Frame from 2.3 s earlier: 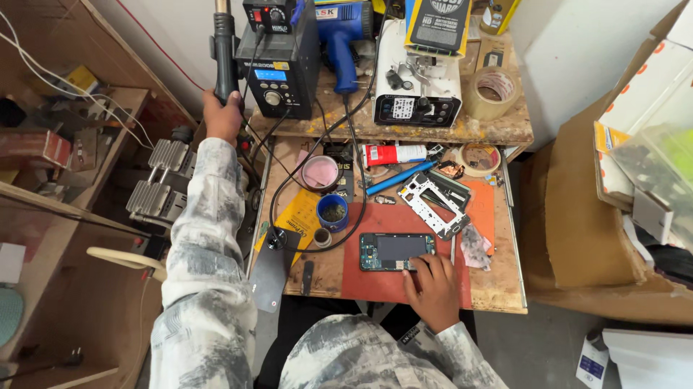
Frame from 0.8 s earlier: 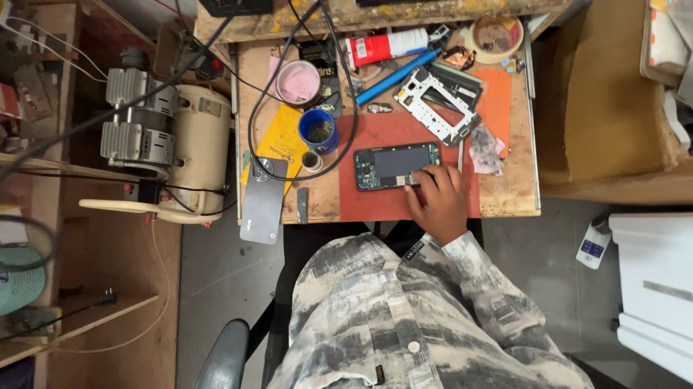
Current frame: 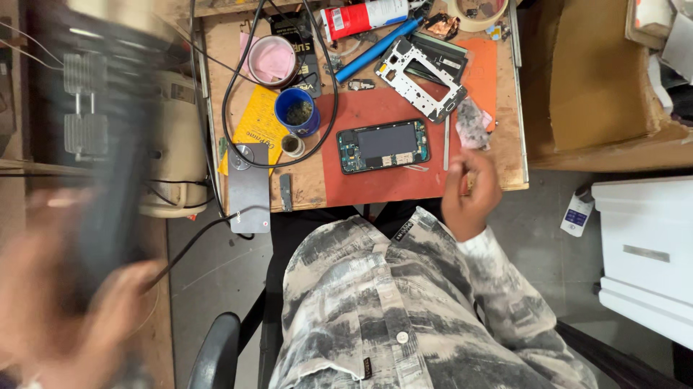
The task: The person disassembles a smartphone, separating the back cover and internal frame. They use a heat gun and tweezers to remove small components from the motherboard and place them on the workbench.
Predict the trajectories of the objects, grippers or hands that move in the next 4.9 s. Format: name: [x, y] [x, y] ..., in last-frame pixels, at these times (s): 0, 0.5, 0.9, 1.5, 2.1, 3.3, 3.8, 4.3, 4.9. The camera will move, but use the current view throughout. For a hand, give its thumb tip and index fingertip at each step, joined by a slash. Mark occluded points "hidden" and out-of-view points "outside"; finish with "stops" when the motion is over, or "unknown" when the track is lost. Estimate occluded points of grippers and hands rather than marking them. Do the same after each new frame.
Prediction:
black heat gun: hidden [399, 227] [356, 247] [329, 238] [296, 201] [302, 199] stops
metal tweezers: [446, 143] [446, 143] [446, 143] [446, 143] [432, 140] [419, 182] [419, 191] [399, 187] [395, 182]
black smartphone body: [383, 146] [383, 146] [383, 146] [383, 146] [383, 146] [383, 146] [383, 146] [383, 146] [370, 142]
right hand: [455, 166]/[461, 156] [377, 232]/[389, 209] [362, 251]/[347, 232] [398, 206]/[394, 196] [438, 155]/[438, 133] [431, 175]/[431, 167] [431, 179]/[430, 168] [415, 187]/[416, 168] [421, 187]/[404, 173]

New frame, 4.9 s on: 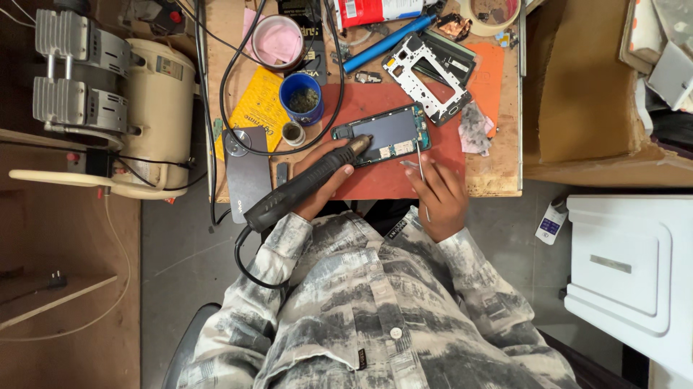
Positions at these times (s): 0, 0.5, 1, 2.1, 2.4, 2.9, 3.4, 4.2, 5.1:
black heat gun: [304, 186] [304, 185] [281, 174] [275, 173] [274, 174] [274, 174] [274, 174] [275, 174] [284, 176]
metal tweezers: [422, 179] [418, 179] [435, 181] [386, 141] [379, 155] [386, 151] [438, 116] hidden [405, 155]
black smartphone body: [381, 135] [377, 139] [377, 139] [377, 139] [377, 139] [376, 140] [403, 115] [373, 97] [373, 97]
green phone motherboard: [379, 152] [373, 153] [373, 153] [359, 166] [361, 179] hidden hidden [372, 124] [357, 128]
left hand: [351, 169]/[345, 143] [351, 168]/[343, 141] [321, 153]/[318, 129] [307, 149]/[307, 126] [307, 149]/[308, 127] [307, 150]/[307, 126] [307, 150]/[306, 126] [312, 151]/[309, 126] [326, 157]/[321, 131]
right hand: [424, 185]/[411, 169] [420, 190]/[408, 177] [416, 187]/[414, 178] [384, 168]/[376, 163] [386, 179]/[373, 172] [381, 171]/[372, 164] [421, 136]/[409, 125] [379, 108]/[381, 106] [391, 171]/[389, 162]

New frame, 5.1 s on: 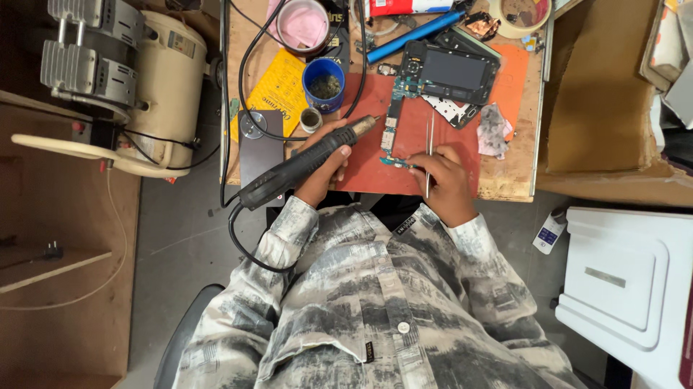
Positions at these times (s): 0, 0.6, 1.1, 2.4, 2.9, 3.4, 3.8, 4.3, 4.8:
metal tweezers: [429, 155] [421, 173] [419, 171] [503, 73] [545, 61] [505, 84] [513, 91] [517, 78] [416, 145]
black smartphone body: [449, 73] [449, 73] [449, 73] [450, 85] [470, 68] [469, 76] [487, 64] [475, 59] [478, 79]
green phone motherboard: [392, 120] [382, 140] [380, 146] [403, 107] [403, 107] [403, 107] [403, 107] [403, 107] [376, 123]
right hand: [410, 170]/[410, 160] [407, 188]/[406, 183] [403, 188]/[406, 179] [450, 120]/[489, 91] [462, 104]/[499, 94] [461, 110]/[483, 102] [480, 104]/[491, 86] [460, 94]/[495, 82] [404, 164]/[412, 160]

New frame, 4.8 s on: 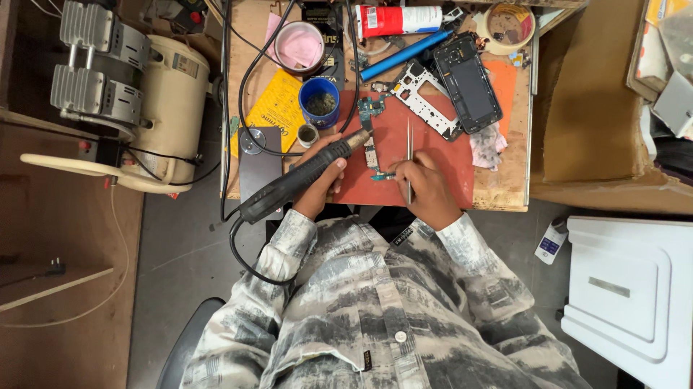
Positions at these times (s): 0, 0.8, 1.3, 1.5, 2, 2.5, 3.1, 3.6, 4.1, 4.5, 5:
black heat gun: [300, 177] [295, 186] [304, 168] [300, 170] [304, 161] [302, 157] [286, 150] stops
metal tweezers: [409, 160] [461, 165] [448, 169] [439, 169] [436, 171] [433, 172] [415, 170] [429, 166] [434, 167] [456, 149] [424, 168]
left hand: [344, 160]/[340, 136] [341, 174]/[344, 155] [356, 171]/[357, 155] [351, 175]/[352, 159] [353, 170]/[355, 158] [352, 163]/[355, 153] [330, 147]/[341, 139] stops
right hand: [399, 178]/[406, 174] [461, 164]/[444, 147] [439, 167]/[439, 163] [430, 169]/[430, 168] [424, 168]/[423, 168] [419, 169]/[421, 169] [408, 166]/[408, 166] [422, 163]/[419, 163] [427, 168]/[424, 163] [445, 154]/[444, 154] [414, 171]/[415, 166]

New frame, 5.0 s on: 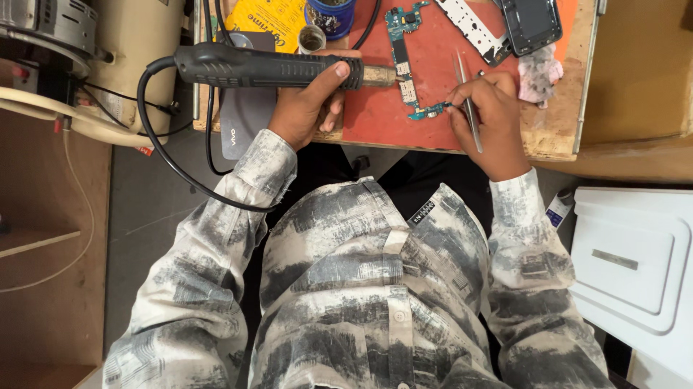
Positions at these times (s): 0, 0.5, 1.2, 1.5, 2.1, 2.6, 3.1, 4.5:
black heat gun: [279, 69] [276, 69] [278, 67] [279, 68] [280, 68] [302, 77] [303, 83] [330, 86]
metal tweezers: [469, 104] [497, 93] [488, 102] [470, 97] [512, 80] [505, 112] [487, 125] [484, 122]
green phone motherboard: [403, 64] [415, 64] [409, 73] [413, 60] [434, 83] stops
left hand: [342, 67]/[355, 58] [339, 66]/[355, 55] [343, 67]/[356, 57] [345, 68]/[356, 57] [352, 72]/[361, 62] [379, 92]/[381, 81] [383, 103]/[383, 86] [390, 102]/[388, 83]
right hand: [453, 109]/[458, 101] [469, 101]/[485, 95] [454, 120]/[480, 94] [435, 126]/[464, 97] [486, 77]/[500, 69] [474, 113]/[478, 106] [455, 119]/[458, 120] [446, 124]/[455, 119]

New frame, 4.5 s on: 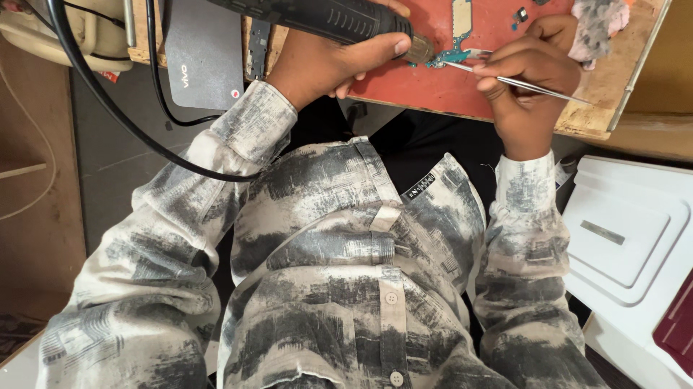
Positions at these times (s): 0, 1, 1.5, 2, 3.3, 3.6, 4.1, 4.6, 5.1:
black heat gun: [325, 15] [334, 22] [338, 23] [343, 26] [352, 30] [351, 32] [353, 33] [317, 74] [325, 53]
metal tweezers: [515, 82] [515, 84] [513, 82] [513, 82] [513, 81] [511, 81] [513, 84] [499, 127] [508, 108]
left hand: [401, 45]/[401, 18] [401, 47]/[388, 48] [404, 47]/[381, 59] [403, 46]/[378, 59] [402, 43]/[380, 60] [401, 44]/[379, 63] [402, 46]/[380, 63] [398, 103]/[399, 79] [402, 82]/[404, 63]
right hand: [469, 81]/[479, 75] [462, 83]/[474, 74] [461, 83]/[473, 74] [462, 81]/[474, 73] [464, 79]/[475, 73] [461, 79]/[473, 73] [462, 77]/[471, 74] [456, 120]/[464, 118] [460, 106]/[470, 97]

